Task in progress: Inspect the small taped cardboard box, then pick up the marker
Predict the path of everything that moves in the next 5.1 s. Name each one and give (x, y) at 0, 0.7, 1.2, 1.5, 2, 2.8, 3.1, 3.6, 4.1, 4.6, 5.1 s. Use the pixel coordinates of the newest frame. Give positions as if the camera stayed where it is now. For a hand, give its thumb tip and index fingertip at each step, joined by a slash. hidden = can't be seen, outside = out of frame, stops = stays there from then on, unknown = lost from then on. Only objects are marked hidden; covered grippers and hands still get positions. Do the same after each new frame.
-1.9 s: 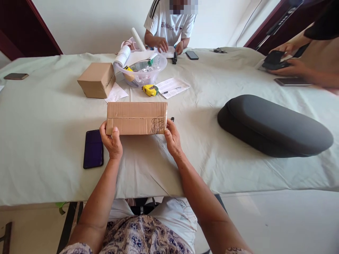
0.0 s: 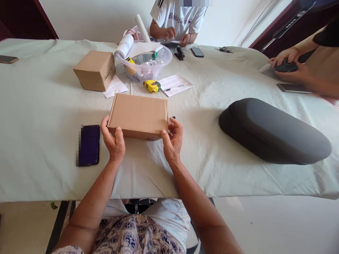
taped cardboard box with black scribbles: (139, 116) (138, 119) (142, 113) (143, 114) (142, 112) (137, 109) (138, 108) (143, 107) (145, 109) (143, 109) (141, 108)
left hand: (117, 128)/(108, 117) (129, 126)/(120, 113) (148, 139)/(138, 122) (147, 139)/(138, 122) (129, 130)/(133, 121) (129, 127)/(125, 120) (123, 125)/(123, 120) (120, 125)/(121, 120) (117, 123)/(121, 121) (136, 130)/(119, 117) (144, 135)/(115, 116)
right hand: (162, 130)/(169, 120) (157, 131)/(156, 124) (146, 136)/(150, 127) (167, 123)/(172, 118) (162, 126)/(162, 129) (158, 127)/(158, 125) (161, 127)/(160, 123) (164, 128)/(164, 120) (141, 141)/(163, 116) (139, 141)/(152, 118) (142, 141)/(145, 122)

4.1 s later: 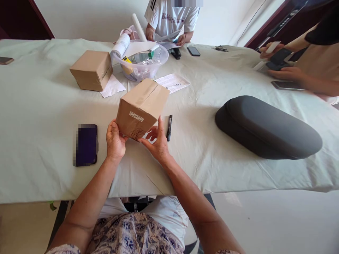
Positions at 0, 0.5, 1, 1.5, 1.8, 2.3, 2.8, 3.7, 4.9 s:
taped cardboard box with black scribbles: (142, 108) (140, 108) (138, 107) (153, 112) (153, 113) (146, 118) (143, 117) (135, 110) (135, 110)
left hand: (114, 122)/(118, 120) (133, 129)/(116, 116) (142, 133)/(113, 116) (145, 138)/(122, 114) (136, 139)/(120, 111) (126, 135)/(115, 109) (121, 126)/(115, 112) (127, 124)/(112, 113) (133, 129)/(109, 115)
right hand: (138, 140)/(160, 114) (136, 140)/(149, 116) (139, 139)/(142, 120) (150, 141)/(167, 116) (156, 131)/(176, 113) (183, 118)/(178, 127) (176, 119)/(171, 122) (154, 127)/(164, 117) (160, 126)/(162, 119)

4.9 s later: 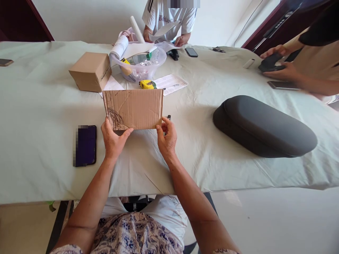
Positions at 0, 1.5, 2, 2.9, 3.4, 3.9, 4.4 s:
taped cardboard box with black scribbles: (133, 110) (133, 117) (136, 115) (139, 110) (146, 116) (142, 115) (140, 112)
left hand: (132, 129)/(108, 115) (131, 128)/(110, 111) (144, 138)/(131, 121) (131, 134)/(126, 121) (127, 129)/(123, 116) (140, 136)/(120, 115) (128, 133)/(118, 117)
right hand: (158, 126)/(160, 119) (152, 130)/(154, 138) (148, 129)/(152, 137) (157, 126)/(160, 125) (166, 127)/(165, 120) (144, 135)/(166, 114) (159, 134)/(163, 117)

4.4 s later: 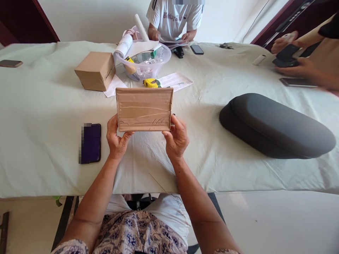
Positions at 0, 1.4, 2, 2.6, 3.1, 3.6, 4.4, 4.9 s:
taped cardboard box with black scribbles: (144, 110) (145, 106) (145, 102) (148, 95) (146, 97) (148, 99) (150, 107) (156, 114)
left hand: (132, 131)/(122, 115) (130, 127)/(123, 116) (126, 131)/(125, 123) (138, 128)/(118, 111) (128, 123)/(118, 113) (127, 125)/(118, 116) (139, 134)/(134, 125) (134, 136)/(130, 130)
right hand: (164, 132)/(168, 115) (160, 127)/(161, 128) (157, 132)/(157, 133) (149, 130)/(157, 133) (148, 133)/(157, 135) (146, 138)/(153, 139) (135, 125)/(161, 91) (183, 109)/(191, 91)

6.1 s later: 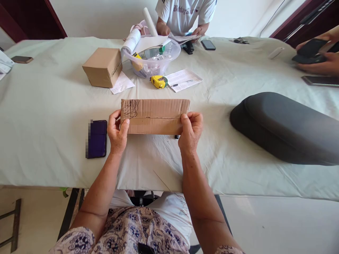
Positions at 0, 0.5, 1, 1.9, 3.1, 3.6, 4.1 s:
black marker: (176, 137) (176, 137) (176, 137) (176, 137) (176, 137) (183, 130) (157, 150)
left hand: (128, 119)/(123, 112) (144, 123)/(123, 116) (136, 121)/(125, 118) (135, 119)/(136, 116) (136, 122)/(136, 113) (133, 130)/(139, 116) (131, 129)/(138, 115)
right hand: (185, 113)/(185, 119) (154, 123)/(185, 108) (162, 119)/(181, 113) (177, 116)/(185, 108) (196, 113)/(188, 112) (185, 127)/(181, 126) (149, 151)/(157, 149)

